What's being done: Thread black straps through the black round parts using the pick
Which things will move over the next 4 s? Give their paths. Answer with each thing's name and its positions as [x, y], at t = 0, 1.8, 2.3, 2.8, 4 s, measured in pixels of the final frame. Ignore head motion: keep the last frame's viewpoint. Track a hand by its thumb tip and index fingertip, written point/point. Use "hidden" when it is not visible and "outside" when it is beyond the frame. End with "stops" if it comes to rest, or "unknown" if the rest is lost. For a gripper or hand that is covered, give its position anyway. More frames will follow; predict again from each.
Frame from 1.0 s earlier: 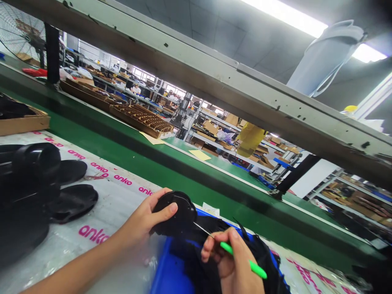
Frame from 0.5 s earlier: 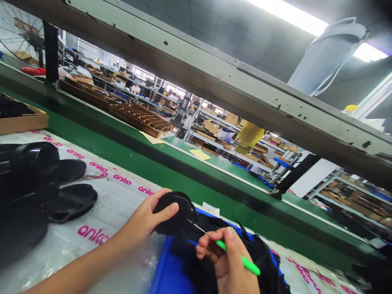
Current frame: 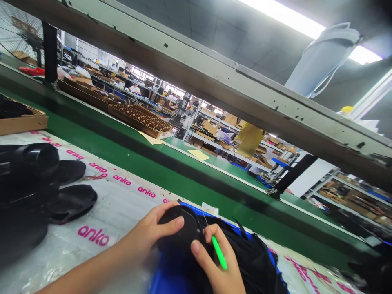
green-handled pick: [217, 247] [228, 227] [207, 271] [213, 269] [237, 258]
black strap: hidden [208, 236] [191, 238] [194, 248] [213, 237]
right hand: [197, 238]/[208, 246] [219, 203]/[193, 212] [195, 254]/[184, 258] [199, 251]/[187, 238] [217, 233]/[209, 236]

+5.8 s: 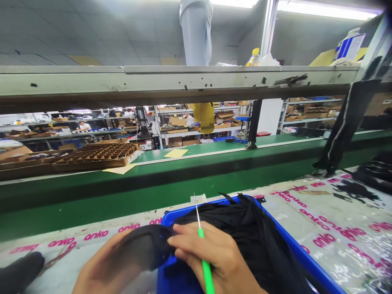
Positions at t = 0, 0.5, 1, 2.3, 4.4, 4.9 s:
green-handled pick: [204, 257] [205, 255] [203, 249] [209, 250] [199, 252] [207, 237]
black round part: hidden hidden [150, 265] [143, 242] hidden hidden
black strap: [171, 243] [175, 253] [175, 257] [170, 240] hidden hidden
black strap: hidden hidden hidden hidden [157, 252] [174, 266]
right hand: [178, 251]/[167, 246] [180, 256]/[174, 264] [179, 245]/[183, 260] [185, 230]/[175, 253] [173, 237]/[169, 255] [181, 225]/[186, 252]

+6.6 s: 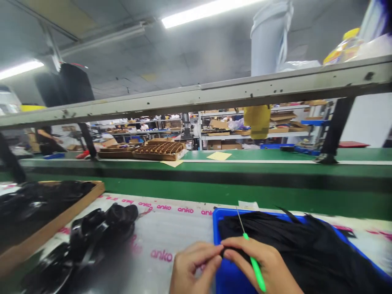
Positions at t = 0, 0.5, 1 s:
green-handled pick: [253, 261] [263, 256] [273, 249]
black round part: [127, 216] [120, 221] [205, 207]
black strap: [223, 252] [232, 243] [241, 232]
left hand: [223, 261]/[229, 254] [126, 207]/[123, 203] [203, 204]/[198, 198]

